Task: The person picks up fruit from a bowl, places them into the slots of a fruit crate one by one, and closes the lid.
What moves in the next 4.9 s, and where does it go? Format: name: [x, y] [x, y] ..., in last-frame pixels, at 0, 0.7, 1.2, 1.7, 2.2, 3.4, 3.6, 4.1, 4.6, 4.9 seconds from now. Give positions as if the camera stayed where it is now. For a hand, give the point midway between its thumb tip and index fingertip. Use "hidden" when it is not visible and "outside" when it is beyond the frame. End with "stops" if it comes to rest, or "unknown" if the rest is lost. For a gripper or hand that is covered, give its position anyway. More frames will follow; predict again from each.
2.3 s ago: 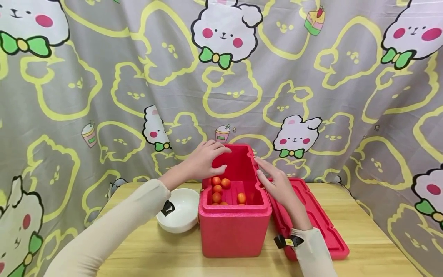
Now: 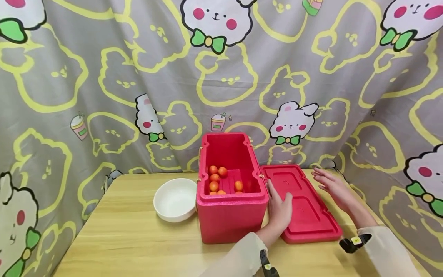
red foam box lid: [298, 199] [298, 199] [294, 198] [301, 189] [310, 163] [233, 120] [231, 111] [233, 98] [228, 137] [226, 152]
left hand: [280, 186] [276, 195] [276, 194] [285, 185] [292, 160] [204, 114] [197, 111] [193, 109] [197, 126] [202, 139]
right hand: [317, 173] [313, 191] [313, 191] [323, 179] [333, 149] [273, 116] [269, 112] [269, 110] [262, 123] [257, 140]

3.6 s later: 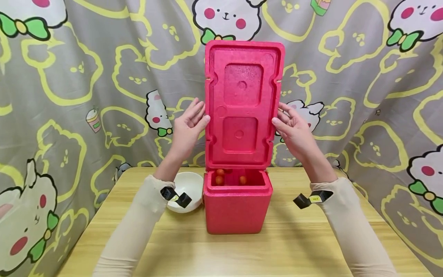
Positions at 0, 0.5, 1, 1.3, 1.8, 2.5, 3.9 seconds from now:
red foam box lid: [242, 106] [244, 95] [239, 130] [237, 142] [236, 151] [236, 153] hidden
left hand: [206, 108] [203, 106] [206, 122] [210, 135] [209, 147] [208, 150] unknown
right hand: [275, 110] [275, 108] [268, 120] [263, 137] [260, 149] [260, 153] unknown

